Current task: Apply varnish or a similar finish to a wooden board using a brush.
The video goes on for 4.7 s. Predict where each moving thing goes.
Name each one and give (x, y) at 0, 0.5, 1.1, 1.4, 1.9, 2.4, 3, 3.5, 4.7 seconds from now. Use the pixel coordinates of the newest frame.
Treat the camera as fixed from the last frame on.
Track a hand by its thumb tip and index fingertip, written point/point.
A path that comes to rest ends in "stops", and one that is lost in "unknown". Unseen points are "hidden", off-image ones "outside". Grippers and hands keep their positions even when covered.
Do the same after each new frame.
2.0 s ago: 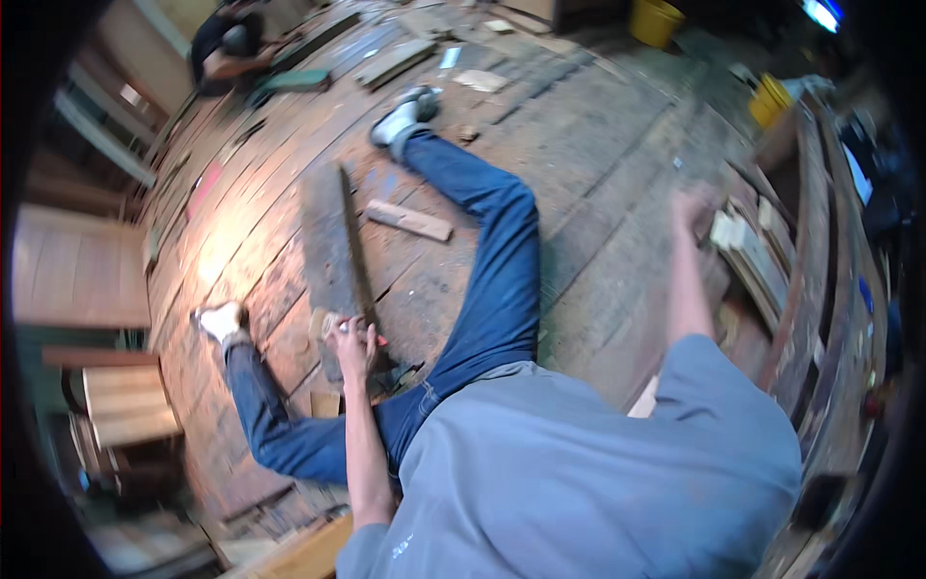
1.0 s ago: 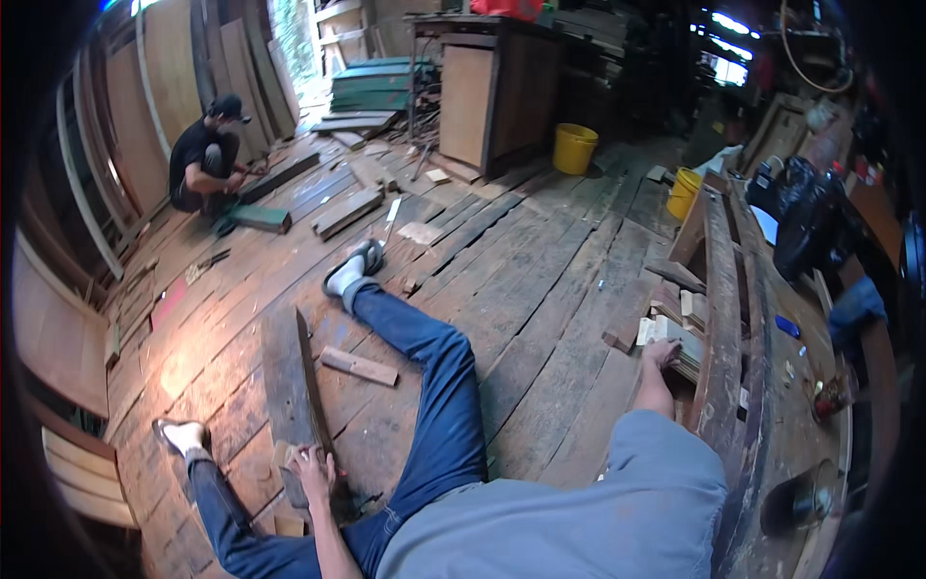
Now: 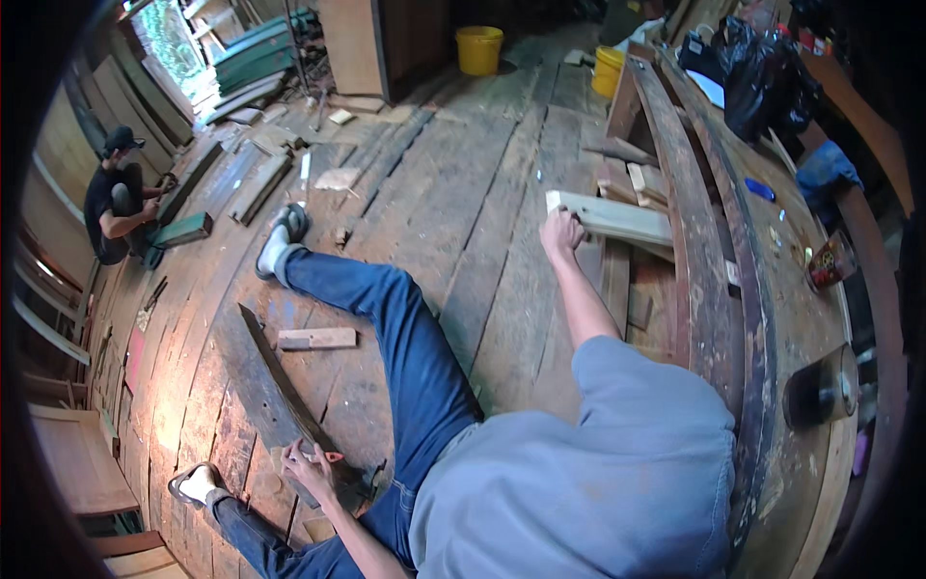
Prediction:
pale wooden board with a hole: (611, 219) (608, 217) (591, 263) (501, 233) (246, 362) (252, 384) stops
paintbrush with wooden handle: (294, 457) (299, 455) (293, 459) (291, 455) (289, 459) (287, 459) (292, 459) (307, 456) (311, 386)
left hand: (315, 447)/(299, 441) (312, 443)/(295, 437) (315, 444)/(295, 437) (304, 442)/(286, 438) (300, 446)/(280, 442) (297, 443)/(278, 441) (294, 446)/(277, 444) (261, 465)/(250, 466) (311, 449)/(301, 438)
right hand: (550, 221)/(560, 214) (598, 211)/(584, 221) (597, 266)/(589, 267) (517, 242)/(513, 241) (279, 366)/(283, 366) (272, 389)/(278, 387) (308, 418)/(319, 403) (331, 456)/(323, 444) (331, 395)/(334, 387)

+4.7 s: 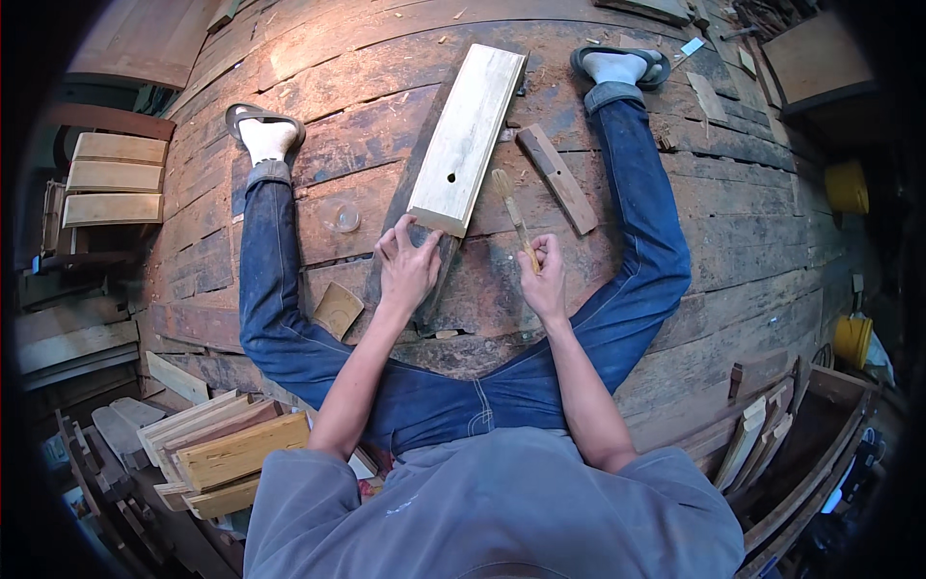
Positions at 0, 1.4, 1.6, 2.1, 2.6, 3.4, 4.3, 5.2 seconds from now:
paintbrush with wooden handle: (515, 217) (509, 214) (509, 214) (507, 217) (506, 216) (511, 213) (430, 209) (418, 230)
small clear plastic cup of varnish: (344, 219) (344, 219) (344, 219) (344, 219) (344, 219) (344, 219) (381, 224) (399, 233)
left hand: (435, 255)/(439, 235) (438, 233)/(426, 218) (437, 233)/(428, 219) (431, 239)/(424, 233) (460, 252)/(455, 246) (354, 229)/(308, 203) (419, 228)/(376, 204) (443, 245)/(394, 207)
right hand: (522, 252)/(533, 248) (520, 251)/(530, 249) (520, 251)/(530, 250) (517, 252)/(527, 249) (517, 254)/(527, 251) (522, 254)/(531, 252) (480, 227)/(478, 218) (462, 231)/(486, 225)

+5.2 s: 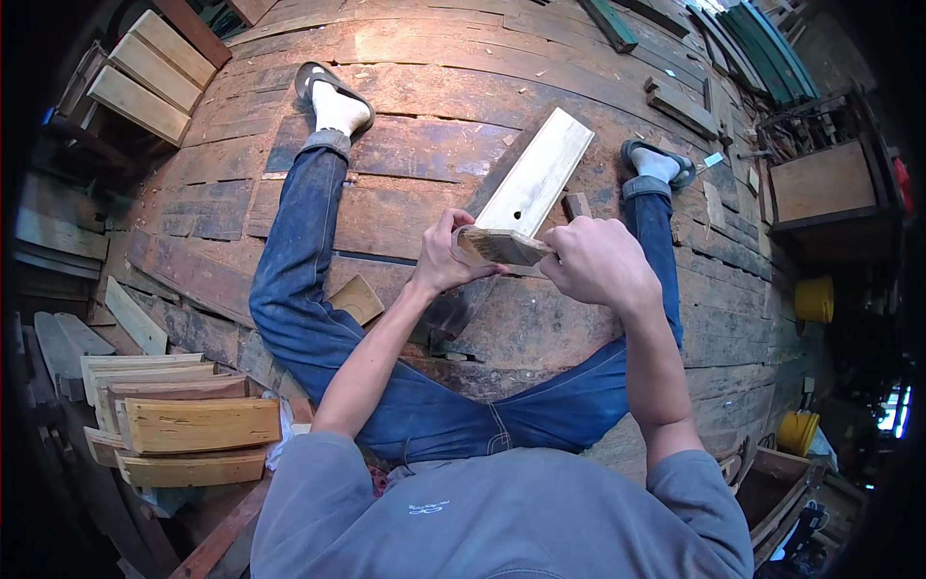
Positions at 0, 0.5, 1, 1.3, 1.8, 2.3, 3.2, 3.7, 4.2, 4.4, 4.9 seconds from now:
paintbrush with wooden handle: (514, 248) (505, 260) (485, 262) (482, 263) (483, 253) (491, 252) (504, 250) (503, 250) (486, 238) (487, 243) (515, 237)
small clear plastic cup of varnish: (470, 246) (486, 261) (480, 261) (477, 264) (474, 253) (467, 253) (479, 253) (474, 246) (465, 239) (464, 238) (415, 204)
left hand: (507, 269)/(470, 221) (504, 278)/(487, 234) (507, 280)/(489, 239) (502, 277)/(485, 237) (499, 269)/(478, 226) (492, 271)/(480, 234) (505, 275)/(477, 224) (500, 265)/(475, 219) (492, 247)/(458, 209) (484, 253)/(461, 212) (443, 214)/(416, 184)
right hand: (557, 259)/(573, 261) (542, 268)/(549, 265) (511, 270)/(515, 267) (507, 270)/(515, 271) (512, 275)/(521, 275) (484, 282)/(488, 281) (541, 252)/(549, 250) (538, 259)/(541, 258) (511, 267)/(511, 245) (516, 272)/(513, 253) (546, 264)/(533, 260)

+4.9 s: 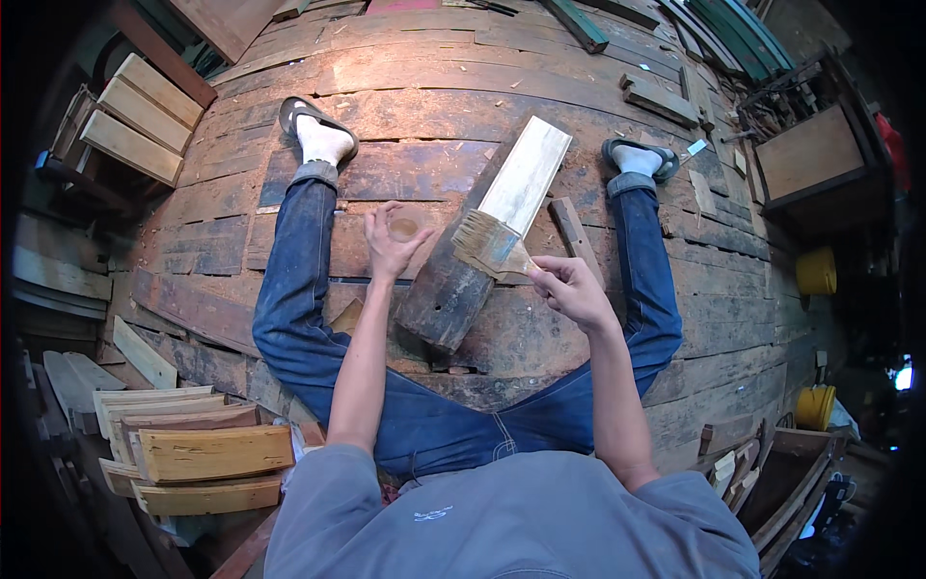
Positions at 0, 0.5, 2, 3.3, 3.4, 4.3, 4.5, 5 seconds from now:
pale wooden board with a hole: (521, 184) (521, 184) (487, 216) (492, 218) (493, 218) (492, 217) (494, 221) (488, 216)
paintbrush with wooden handle: (499, 248) (534, 258) (479, 263) (526, 217) (546, 194) (533, 190) (500, 211) (553, 134)
left hand: (431, 232)/(402, 206) (409, 239)/(372, 215) (431, 285)/(426, 261) (427, 278)/(425, 261) stops
right hand: (532, 270)/(519, 267) (565, 284)/(551, 278) (496, 253)/(507, 244) (548, 211)/(553, 206) (564, 188)/(574, 180) (537, 176)/(538, 172) (520, 206)/(510, 192) (563, 132)/(564, 124)

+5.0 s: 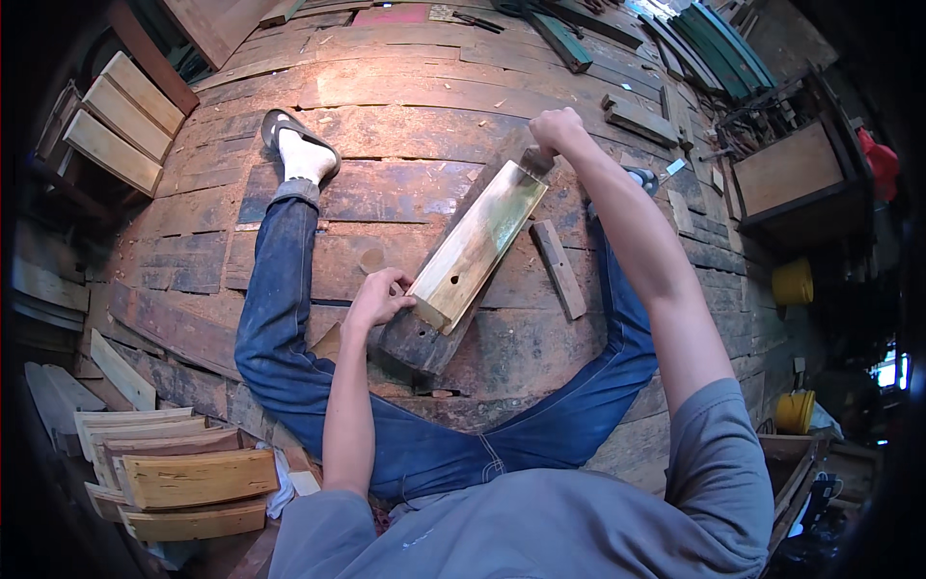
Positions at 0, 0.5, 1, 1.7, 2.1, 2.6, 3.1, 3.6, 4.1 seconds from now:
paintbrush with wooden handle: (538, 158) (481, 197) (529, 151) (547, 180) (552, 151) (568, 188) (516, 216) (442, 285) (506, 181)
right hand: (548, 156)/(550, 147) (501, 186)/(510, 174) (539, 144)/(531, 137) (569, 168)/(571, 162) (570, 151)/(571, 144) (594, 186)/(591, 182) (526, 213)/(526, 215) (461, 272)/(471, 262) (512, 165)/(514, 161)

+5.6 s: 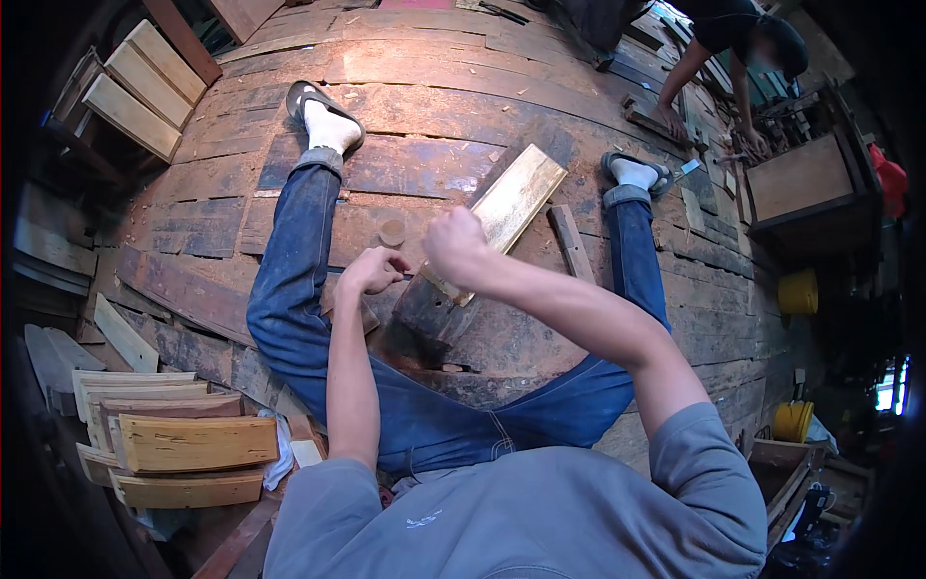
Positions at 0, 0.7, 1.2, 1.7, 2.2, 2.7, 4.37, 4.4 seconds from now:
paintbrush with wooden handle: (441, 278) (443, 281) (439, 275) (451, 277) (473, 290) (481, 300) hidden hidden
right hand: (443, 253)/(451, 255) (456, 281)/(460, 284) (455, 278)/(447, 261) (467, 274)/(464, 264) (488, 281)/(484, 269) (505, 291)/(503, 283) (468, 212)/(470, 209) (460, 215)/(463, 214)

